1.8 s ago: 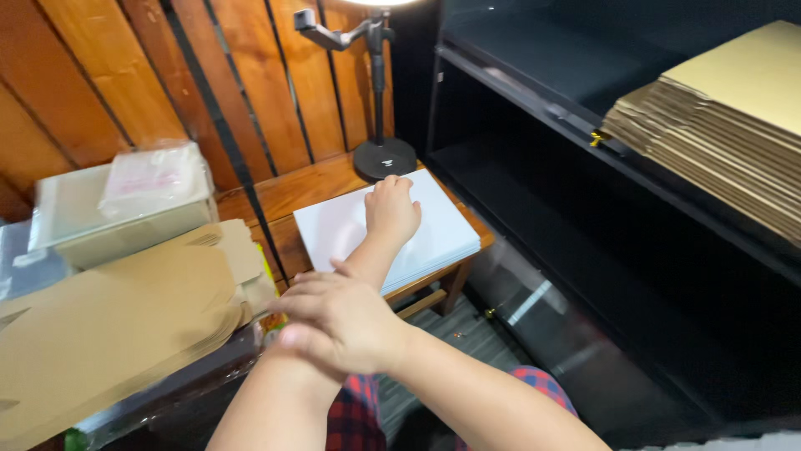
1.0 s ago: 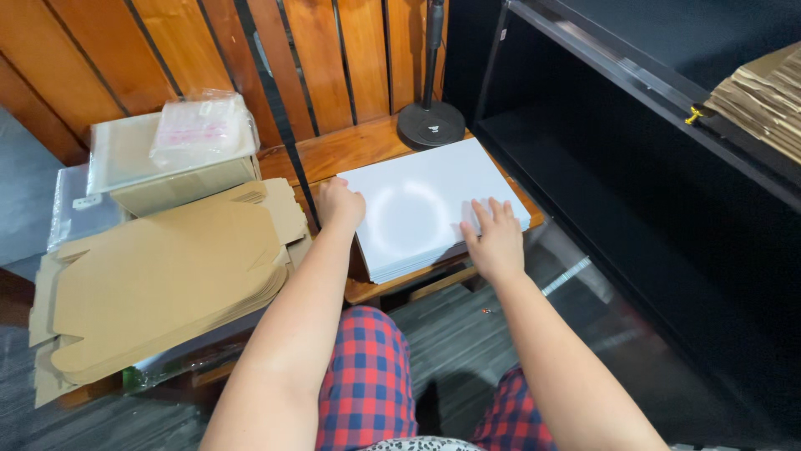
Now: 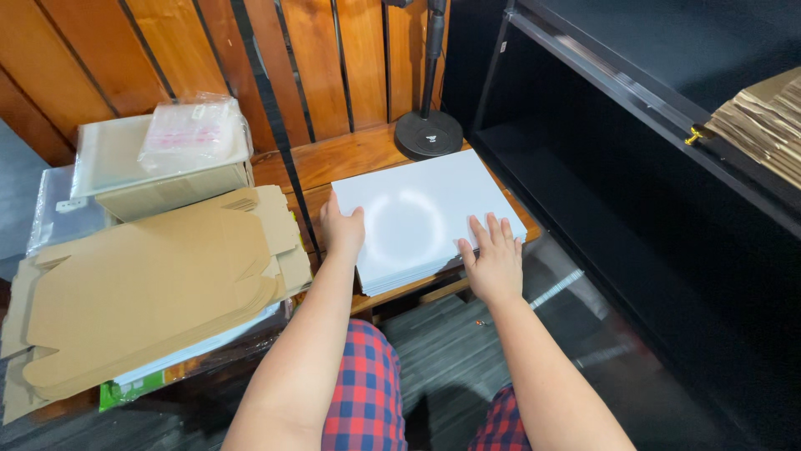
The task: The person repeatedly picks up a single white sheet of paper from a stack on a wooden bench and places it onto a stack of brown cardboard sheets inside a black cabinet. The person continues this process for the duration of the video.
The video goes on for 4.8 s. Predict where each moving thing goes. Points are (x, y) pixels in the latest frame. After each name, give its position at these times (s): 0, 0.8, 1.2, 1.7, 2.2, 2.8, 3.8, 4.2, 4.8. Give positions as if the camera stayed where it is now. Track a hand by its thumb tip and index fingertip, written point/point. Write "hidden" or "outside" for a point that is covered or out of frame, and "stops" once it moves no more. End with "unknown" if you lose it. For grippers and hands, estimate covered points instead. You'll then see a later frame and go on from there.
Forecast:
white sheet of paper: (425, 215) (425, 211) (425, 209) (424, 210) (443, 229) (471, 225) (503, 164) (625, 87) outside
left hand: (359, 210)/(331, 196) (370, 217)/(348, 202) (366, 216)/(365, 220) (354, 215)/(355, 219) (361, 222)/(358, 220) (418, 263)/(411, 247) (414, 212)/(417, 158) (512, 147)/(509, 75) outside
right hand: (460, 239)/(472, 220) (459, 238)/(472, 220) (395, 266)/(388, 280) (384, 260)/(389, 271) (454, 302)/(452, 304) (534, 273)/(540, 261) (576, 234)/(582, 201) (736, 190)/(743, 147) outside

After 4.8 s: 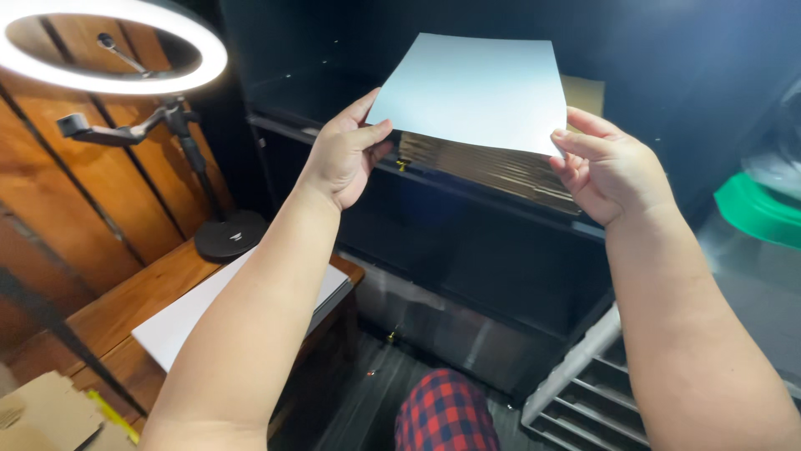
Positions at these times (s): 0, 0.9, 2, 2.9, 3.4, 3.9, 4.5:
white sheet of paper: (476, 90) (520, 90) (516, 101) stops
left hand: (390, 123)/(389, 87) (448, 102)/(439, 73) (448, 114)/(438, 94) (446, 117)/(444, 108) (437, 126)/(442, 110) (444, 155)/(448, 113) (445, 156)/(449, 112)
right hand: (555, 136)/(557, 111) (579, 128)/(592, 107) (580, 131)/(593, 119) (570, 148)/(575, 142) (570, 150)/(574, 145) (575, 154)/(592, 129) (578, 153)/(599, 118)

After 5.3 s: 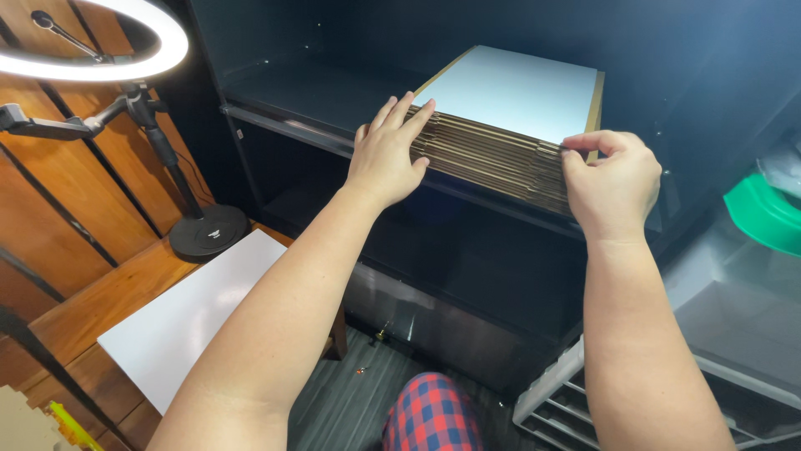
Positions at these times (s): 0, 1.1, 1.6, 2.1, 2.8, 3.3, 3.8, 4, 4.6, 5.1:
white sheet of paper: (513, 90) (382, 121) stops
white sheet of paper: (188, 316) (188, 316) (188, 316) (188, 316) (188, 316) (188, 316) (196, 326) (178, 332) (159, 340) (162, 335)
left hand: (424, 160)/(432, 101) (158, 391)/(123, 378) (148, 395)/(109, 385) (149, 395)/(110, 385) (118, 328)/(120, 320) (98, 350)/(103, 334) (94, 326)/(86, 319) (88, 324)/(85, 333) (100, 388)/(134, 376) (115, 385)/(149, 369)
right hand: (575, 153)/(565, 148) (283, 308)/(279, 298) (256, 341)/(258, 315) (253, 356)/(255, 318) (251, 354)/(256, 314) (252, 353)/(259, 313) (250, 352)/(259, 312) (250, 353)/(259, 312) (256, 357)/(261, 319) (183, 401)/(184, 413)

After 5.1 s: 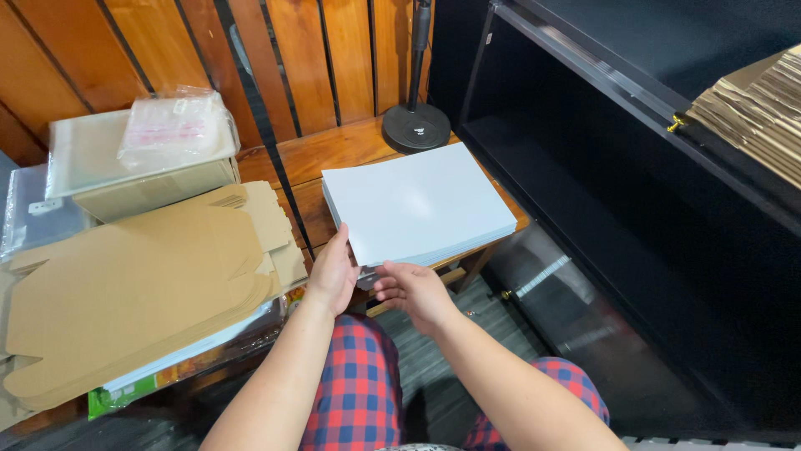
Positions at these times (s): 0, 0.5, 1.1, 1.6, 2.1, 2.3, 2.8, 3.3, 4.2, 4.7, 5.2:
white sheet of paper: (417, 203) (418, 201) (422, 214) (449, 218) (468, 212) (470, 210) (473, 206) (515, 145) outside outside outside
left hand: (345, 223)/(361, 223) (365, 223)/(371, 243) (360, 236)/(329, 223) (376, 244)/(364, 227) (416, 258)/(403, 241) (420, 254)/(404, 235) (420, 246)/(406, 211) (434, 214)/(417, 139) outside outside outside
right hand: (383, 262)/(375, 271) (375, 249)/(380, 258) (414, 283)/(413, 281) (491, 286)/(487, 279) (525, 265)/(523, 255) (526, 264)/(524, 248) (530, 256)/(528, 227) (588, 226)/(594, 179) outside outside outside

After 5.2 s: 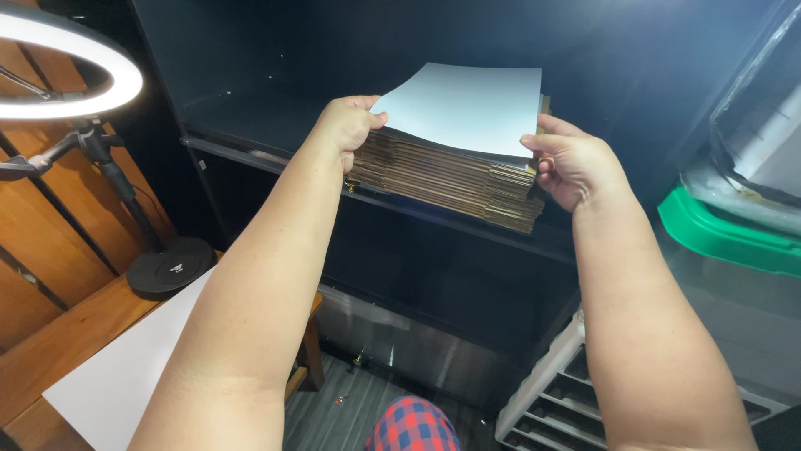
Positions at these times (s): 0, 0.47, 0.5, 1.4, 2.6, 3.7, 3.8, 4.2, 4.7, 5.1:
white sheet of paper: (466, 106) (468, 113) (468, 113) (468, 115) (467, 115) (415, 116) stops
left hand: (386, 115)/(381, 101) (386, 119)/(380, 104) (386, 119)/(379, 104) (386, 126)/(375, 115) (381, 130)/(369, 119) (156, 390)/(148, 376) (157, 399)/(153, 388) (130, 422)/(56, 430) (117, 419)/(45, 439) (119, 419)/(47, 437)
right hand: (523, 142)/(538, 118) (518, 146)/(534, 121) (518, 146)/(534, 121) (523, 154)/(535, 134) (509, 169)/(536, 151) (329, 269)/(332, 261) (293, 290)/(294, 282) (258, 354)/(287, 326) (231, 360)/(253, 319) (215, 369)/(227, 337)

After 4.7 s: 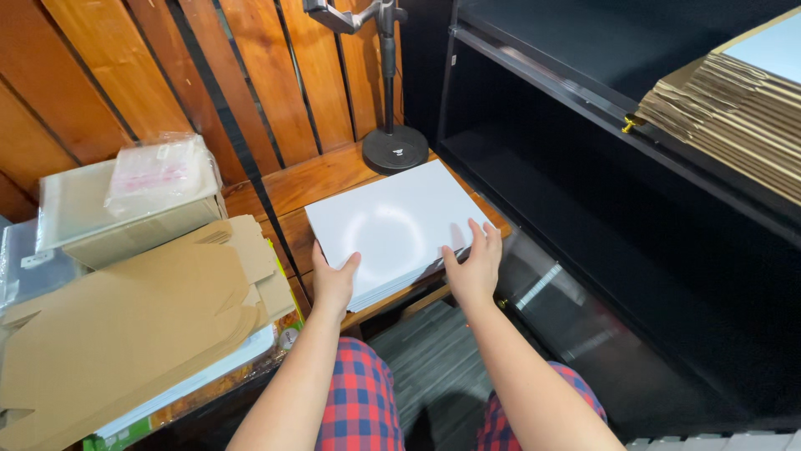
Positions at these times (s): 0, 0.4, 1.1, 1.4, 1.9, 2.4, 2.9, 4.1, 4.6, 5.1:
white sheet of paper: (399, 228) (399, 228) (399, 228) (399, 228) (399, 228) (399, 228) (399, 228) (390, 229) (388, 225) (384, 220)
left hand: (360, 251)/(316, 241) (359, 252)/(316, 240) (355, 252)/(314, 241) (352, 259)/(312, 239) (338, 221)/(339, 216) (313, 220)/(310, 210) (309, 220)/(298, 214) (300, 211)/(299, 215) (329, 215)/(315, 220) (352, 249)/(349, 247)
right hand: (444, 249)/(471, 223) (429, 249)/(442, 227) (430, 251)/(441, 228) (429, 253)/(440, 230) (428, 256)/(439, 232) (428, 258)/(439, 232) (428, 255)/(440, 231) (428, 254)/(440, 231) (428, 253)/(440, 231) (420, 261)/(427, 258)

